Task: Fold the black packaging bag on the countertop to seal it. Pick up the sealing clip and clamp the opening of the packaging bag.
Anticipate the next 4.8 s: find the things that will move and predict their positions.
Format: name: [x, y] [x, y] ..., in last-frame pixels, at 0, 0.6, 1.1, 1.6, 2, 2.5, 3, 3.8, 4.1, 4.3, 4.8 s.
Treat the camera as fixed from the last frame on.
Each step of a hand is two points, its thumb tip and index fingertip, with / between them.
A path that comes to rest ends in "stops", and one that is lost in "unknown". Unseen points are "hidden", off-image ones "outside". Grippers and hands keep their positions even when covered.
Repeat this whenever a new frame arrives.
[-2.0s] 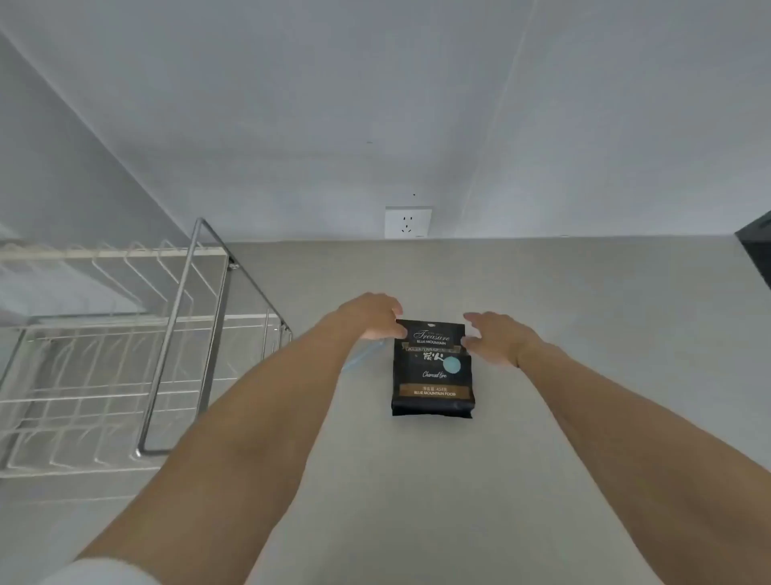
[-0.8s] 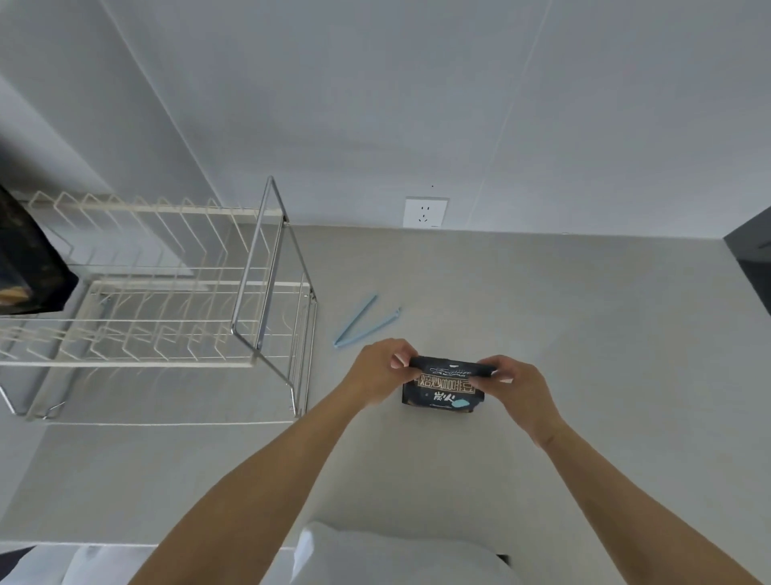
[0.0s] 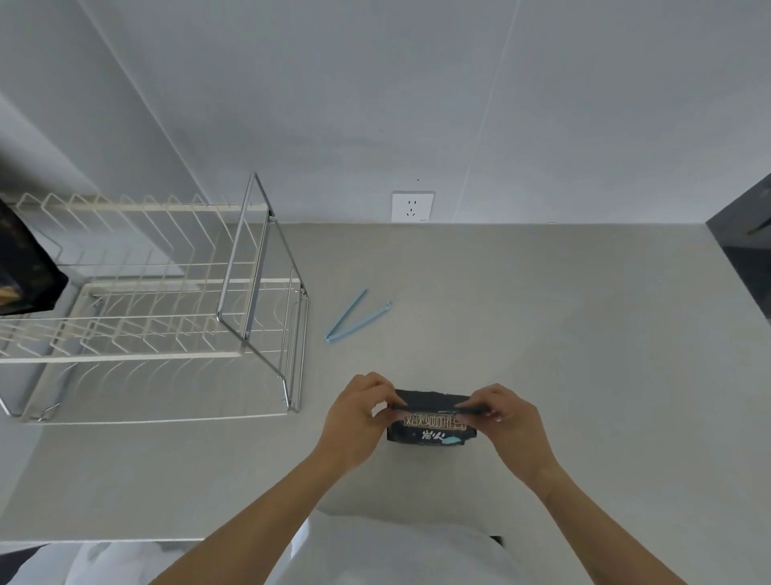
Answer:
small black coffee bag: [431, 420] [419, 447] [418, 445] [420, 445] [419, 444] [419, 441] [418, 445] [419, 449] [424, 451] [433, 452] [450, 460]
light blue sealing clip: [355, 320] [355, 320] [355, 320] [355, 320] [359, 318] [382, 386] [407, 418] [426, 432] [432, 432] [445, 433] [466, 433]
left hand: [401, 411]/[403, 407] [403, 444]/[405, 432] [398, 445]/[407, 427] [345, 336]/[336, 313] [337, 341]/[338, 339] [345, 425]/[354, 410] [363, 439]/[374, 426] [389, 436]/[396, 414] [411, 438]/[416, 413] [437, 438]/[433, 417] [469, 434]/[463, 418]
right hand: [462, 420]/[460, 413] [430, 448]/[423, 436] [429, 439]/[423, 433] [432, 447]/[426, 436] [436, 448]/[430, 433] [446, 438]/[445, 433] [445, 438]/[445, 431] [445, 438]/[440, 424] [457, 449]/[443, 430] [447, 444]/[441, 427] [450, 445]/[449, 426]

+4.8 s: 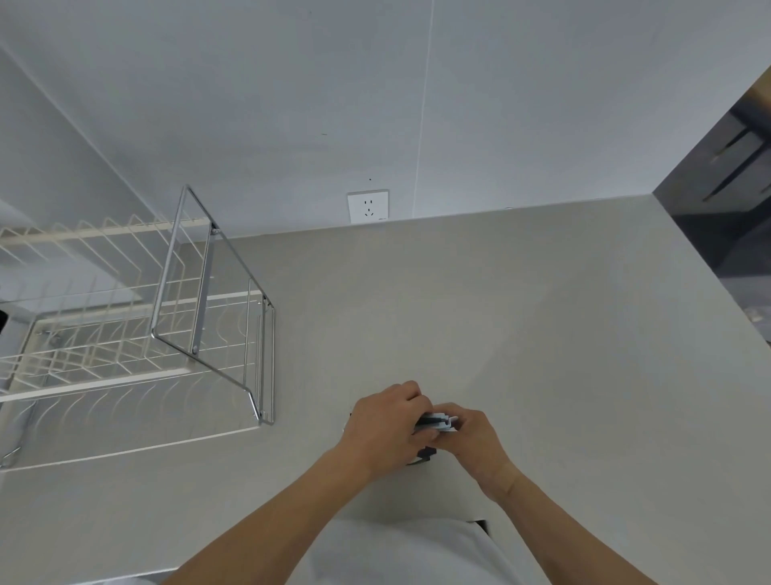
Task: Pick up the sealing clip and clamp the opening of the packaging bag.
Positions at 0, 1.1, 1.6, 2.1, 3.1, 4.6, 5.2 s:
small black coffee bag: [425, 451] [420, 446] [416, 443] [418, 444] [411, 447] [379, 448] [376, 447]
light blue sealing clip: [436, 422] [433, 421] [436, 419] [433, 422] [421, 426] [363, 442] [355, 436]
left hand: [437, 422]/[431, 407] [433, 423]/[434, 404] [422, 419]/[426, 416] [416, 417]/[422, 420] [410, 421]/[413, 413] [360, 439]/[356, 424] [348, 439]/[349, 420]
right hand: [422, 436]/[419, 417] [434, 431]/[439, 419] [429, 427]/[429, 416] [426, 427]/[427, 415] [422, 435]/[425, 424] [380, 428]/[373, 431] [370, 425]/[366, 416]

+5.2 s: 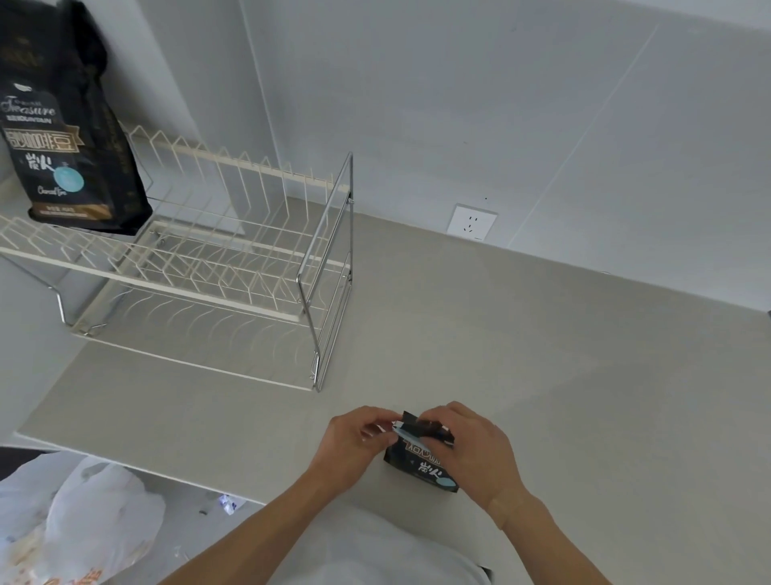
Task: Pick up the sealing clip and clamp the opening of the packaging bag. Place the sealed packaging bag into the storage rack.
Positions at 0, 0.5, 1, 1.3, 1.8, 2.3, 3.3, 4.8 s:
small black coffee bag: [420, 456] [417, 454] [427, 462] [431, 466] [433, 467] [448, 473] [437, 464] [443, 246]
light blue sealing clip: [413, 439] [411, 437] [422, 441] [430, 454] [449, 460] [467, 466] [441, 451] [466, 206]
left hand: [393, 437]/[401, 419] [401, 431]/[402, 423] [409, 445]/[407, 429] [431, 453]/[428, 442] [430, 445]/[423, 434] [446, 453]/[450, 451] [404, 486]/[409, 433] [358, 288]/[371, 188]
right hand: [423, 433]/[420, 423] [413, 429]/[411, 432] [425, 438]/[420, 431] [431, 445]/[429, 444] [424, 455]/[428, 446] [453, 475]/[457, 454] [447, 505]/[462, 451] [448, 334]/[484, 253]

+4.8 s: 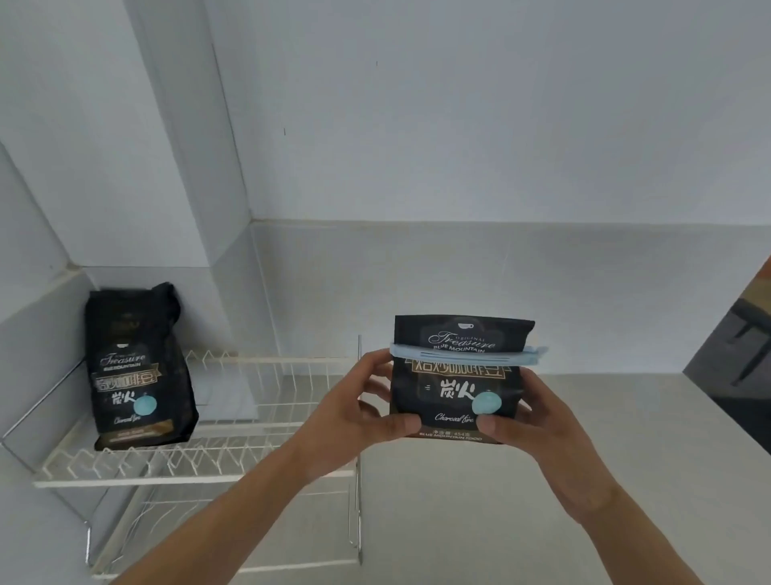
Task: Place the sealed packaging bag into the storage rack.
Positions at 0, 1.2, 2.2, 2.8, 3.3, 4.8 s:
small black coffee bag: [459, 380] [246, 406] [246, 382] [250, 379] [252, 381] [260, 383]
light blue sealing clip: [464, 356] [251, 390] [255, 363] [261, 359] [257, 362] [264, 370]
left hand: [417, 419]/[406, 358] [215, 430]/[220, 395] [237, 339]/[238, 347] [232, 333]/[238, 312] [231, 414]/[221, 370] [235, 411]/[215, 382]
right hand: [483, 429]/[480, 378] [259, 437]/[277, 397] [255, 406]/[279, 385] [257, 396]/[280, 377] [260, 405]/[281, 375] [272, 408]/[291, 388]

